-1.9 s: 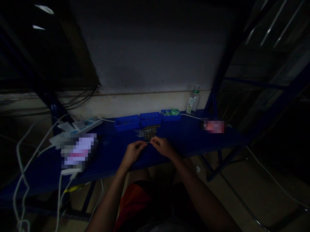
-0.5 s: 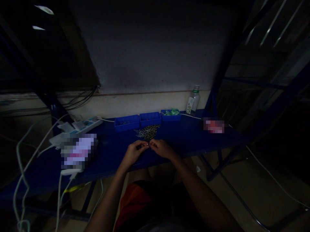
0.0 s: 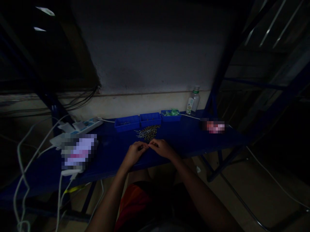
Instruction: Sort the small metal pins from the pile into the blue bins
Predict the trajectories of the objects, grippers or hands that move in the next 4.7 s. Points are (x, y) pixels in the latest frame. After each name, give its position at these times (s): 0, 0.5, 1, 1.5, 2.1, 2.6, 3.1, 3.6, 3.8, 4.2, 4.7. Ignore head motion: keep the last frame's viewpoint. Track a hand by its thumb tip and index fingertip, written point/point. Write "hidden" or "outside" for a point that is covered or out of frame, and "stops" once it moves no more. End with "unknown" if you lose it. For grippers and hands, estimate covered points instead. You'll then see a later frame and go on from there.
small metal pin: hidden hidden hidden hidden hidden hidden (139, 132) (146, 139) (149, 143) stops
left hand: (148, 147)/(148, 146) (146, 146)/(147, 146) (147, 146)/(148, 146) (148, 147)/(150, 148) (130, 125)/(127, 122) (135, 134)/(136, 132) (139, 133)/(139, 133) (143, 138)/(145, 138) (147, 145)/(149, 145) stops

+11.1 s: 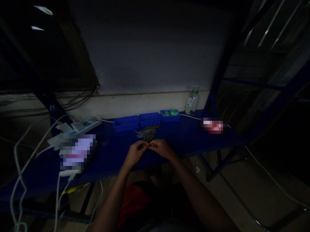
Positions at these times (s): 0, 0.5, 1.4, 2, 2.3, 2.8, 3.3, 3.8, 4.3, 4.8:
small metal pin: hidden hidden hidden hidden hidden hidden hidden hidden (139, 133) (147, 145)
left hand: (148, 145)/(149, 145) (148, 145)/(151, 143) (149, 146)/(150, 145) (150, 147)/(151, 146) (148, 145)/(149, 144) (148, 147)/(150, 147) (133, 124)/(129, 121) (138, 136)/(140, 136) (139, 136)/(140, 137) (145, 148)/(146, 148)

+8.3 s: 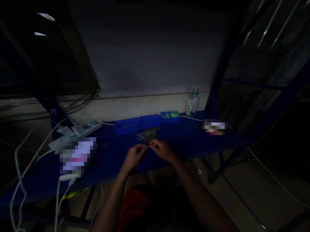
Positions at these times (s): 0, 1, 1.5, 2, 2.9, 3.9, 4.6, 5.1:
small metal pin: (149, 146) (149, 148) (149, 149) (150, 149) (149, 149) (148, 148) (148, 148) (144, 140)
left hand: (147, 149)/(148, 149) (148, 149)/(149, 150) (147, 149)/(148, 149) (149, 151)/(150, 150) (147, 150)/(149, 150) (148, 149)/(150, 149) (147, 148)/(148, 149) (143, 140)/(144, 141)

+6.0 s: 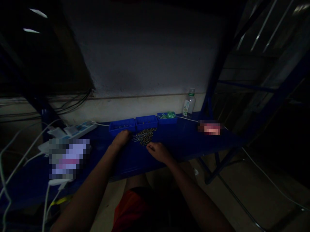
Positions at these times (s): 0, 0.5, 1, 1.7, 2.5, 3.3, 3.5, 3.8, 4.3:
left hand: (132, 135)/(132, 138) (145, 150)/(148, 148) (145, 150)/(145, 146) (144, 150)/(145, 149) (144, 150)/(145, 150) (141, 147)/(142, 148) (142, 148)/(143, 147) stops

